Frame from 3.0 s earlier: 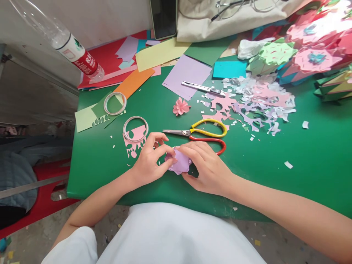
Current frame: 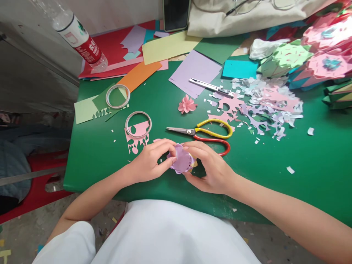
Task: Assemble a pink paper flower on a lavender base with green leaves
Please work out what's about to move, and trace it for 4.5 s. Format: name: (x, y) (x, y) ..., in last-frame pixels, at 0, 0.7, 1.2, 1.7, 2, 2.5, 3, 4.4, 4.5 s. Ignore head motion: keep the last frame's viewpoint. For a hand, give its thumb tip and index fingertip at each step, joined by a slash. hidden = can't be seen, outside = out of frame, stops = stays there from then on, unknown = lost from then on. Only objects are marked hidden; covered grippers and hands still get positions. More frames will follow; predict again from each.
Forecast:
left hand: (174, 157)/(173, 159) (171, 153)/(173, 157) (173, 156)/(173, 161) (174, 157)/(174, 163) (174, 156)/(174, 163) (172, 156)/(172, 161) (172, 156)/(173, 161) (177, 170)/(183, 150) (177, 168)/(179, 148)
right hand: (185, 167)/(181, 151) (184, 167)/(182, 151) (184, 167)/(181, 152) (183, 166)/(180, 151) (183, 165)/(180, 151) (184, 165)/(181, 152) (184, 165)/(180, 151) (184, 165)/(177, 159) (185, 163)/(180, 157)

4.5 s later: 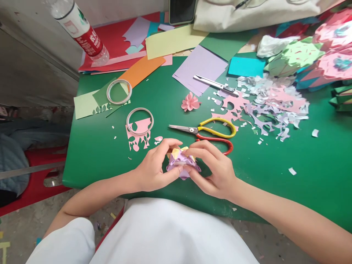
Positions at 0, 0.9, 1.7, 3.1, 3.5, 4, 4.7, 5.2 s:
left hand: (179, 167)/(181, 146) (182, 159)/(176, 143) (183, 164)/(181, 153) (185, 163)/(178, 153) (185, 164)/(178, 154) stops
right hand: (188, 161)/(183, 156) (189, 158)/(188, 160) (187, 160)/(187, 159) (189, 155)/(189, 157) (188, 157)/(188, 158) (189, 157)/(190, 161) (188, 157)/(193, 161) (188, 158)/(193, 161)

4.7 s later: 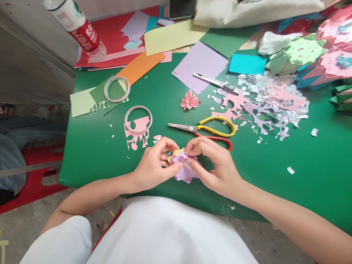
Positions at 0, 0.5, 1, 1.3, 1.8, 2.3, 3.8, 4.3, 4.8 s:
lavender and yellow paper base: (183, 164) (184, 165) (184, 162) (184, 156) (184, 153) (184, 148) (188, 153) (184, 150) (184, 150)
left hand: (183, 164)/(176, 153) (184, 165)/(177, 152) (185, 163)/(176, 152) (185, 164)/(176, 149) (183, 162)/(174, 147) (177, 150)/(167, 140) (184, 164)/(176, 141) stops
right hand: (187, 156)/(192, 160) (186, 157)/(192, 160) (189, 154)/(192, 155) (192, 151)/(194, 155) (194, 151)/(192, 157) (206, 143)/(205, 150) (190, 151)/(193, 139) (189, 151)/(193, 157) (190, 152)/(190, 154)

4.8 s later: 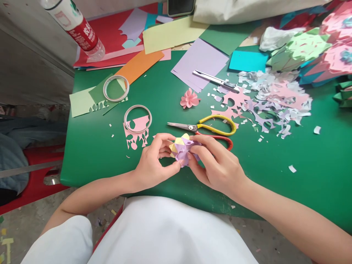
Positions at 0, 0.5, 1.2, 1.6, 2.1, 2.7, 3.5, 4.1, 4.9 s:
lavender and yellow paper base: (184, 150) (183, 150) (183, 150) (183, 149) (183, 148) (184, 146) (179, 144) stops
pink paper flower: (189, 99) (189, 99) (189, 99) (189, 99) (189, 99) (189, 99) (189, 99) (188, 96) (177, 137)
left hand: (183, 162)/(175, 141) (184, 162)/(174, 141) (183, 162)/(173, 141) (182, 161)/(173, 141) (183, 160)/(173, 140) (179, 156)/(168, 137) (173, 150)/(167, 137) (166, 144)/(167, 138) (166, 137)/(168, 135)
right hand: (190, 151)/(190, 153) (190, 150)/(190, 152) (191, 150)/(191, 152) (192, 149)/(191, 151) (192, 149)/(189, 153) (205, 141)/(206, 147) (235, 106)/(240, 109) (200, 99)/(200, 102) (192, 139)/(191, 142)

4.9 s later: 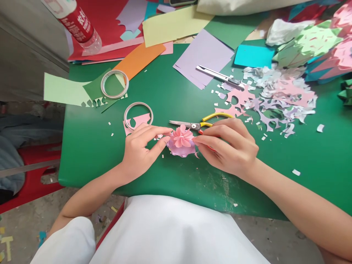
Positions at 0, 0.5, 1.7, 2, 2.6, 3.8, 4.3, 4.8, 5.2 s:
lavender and yellow paper base: (181, 146) (183, 147) (187, 147) (186, 151) (181, 158) (182, 159) (185, 159) stops
pink paper flower: (182, 136) (182, 137) (188, 137) (185, 142) (180, 151) (179, 148) (183, 149) stops
left hand: (169, 136)/(171, 134) (173, 140)/(177, 142) (174, 144)/(183, 142) (177, 145)/(175, 132) (178, 150)/(176, 139) (179, 152)/(176, 146) (167, 146)/(174, 140) (178, 168)/(185, 152) (180, 171)/(186, 156)
right hand: (196, 138)/(195, 142) (195, 137)/(194, 141) (185, 150)/(189, 126) (187, 155)/(188, 130) (182, 160)/(180, 144) (181, 166)/(183, 134) (189, 166)/(189, 132) (187, 165)/(189, 133) (186, 164)/(188, 137)

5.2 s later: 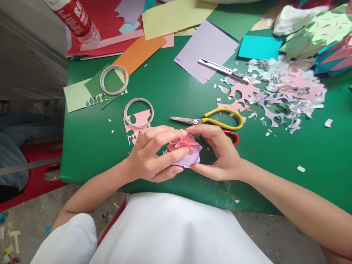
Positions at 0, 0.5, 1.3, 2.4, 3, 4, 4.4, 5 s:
lavender and yellow paper base: (186, 155) (187, 153) (179, 138) (191, 100) stops
pink paper flower: (183, 143) (184, 141) (179, 124) (191, 89) stops
scissors with yellow and red handles: (210, 123) (210, 123) (210, 123) (204, 131) (208, 127) (201, 139) stops
left hand: (181, 168)/(188, 152) (178, 163)/(188, 151) (181, 150)/(173, 112) (188, 113)/(187, 80) (146, 108)/(149, 105) (169, 140)/(168, 135) (165, 139)/(163, 144) (161, 138)/(162, 143)
right hand: (187, 161)/(189, 132) (187, 159)/(189, 130) (195, 144)/(194, 121) (219, 135)/(204, 125) (218, 132)/(209, 123) (199, 142)/(204, 137) (196, 139)/(207, 140) (197, 138)/(208, 140)

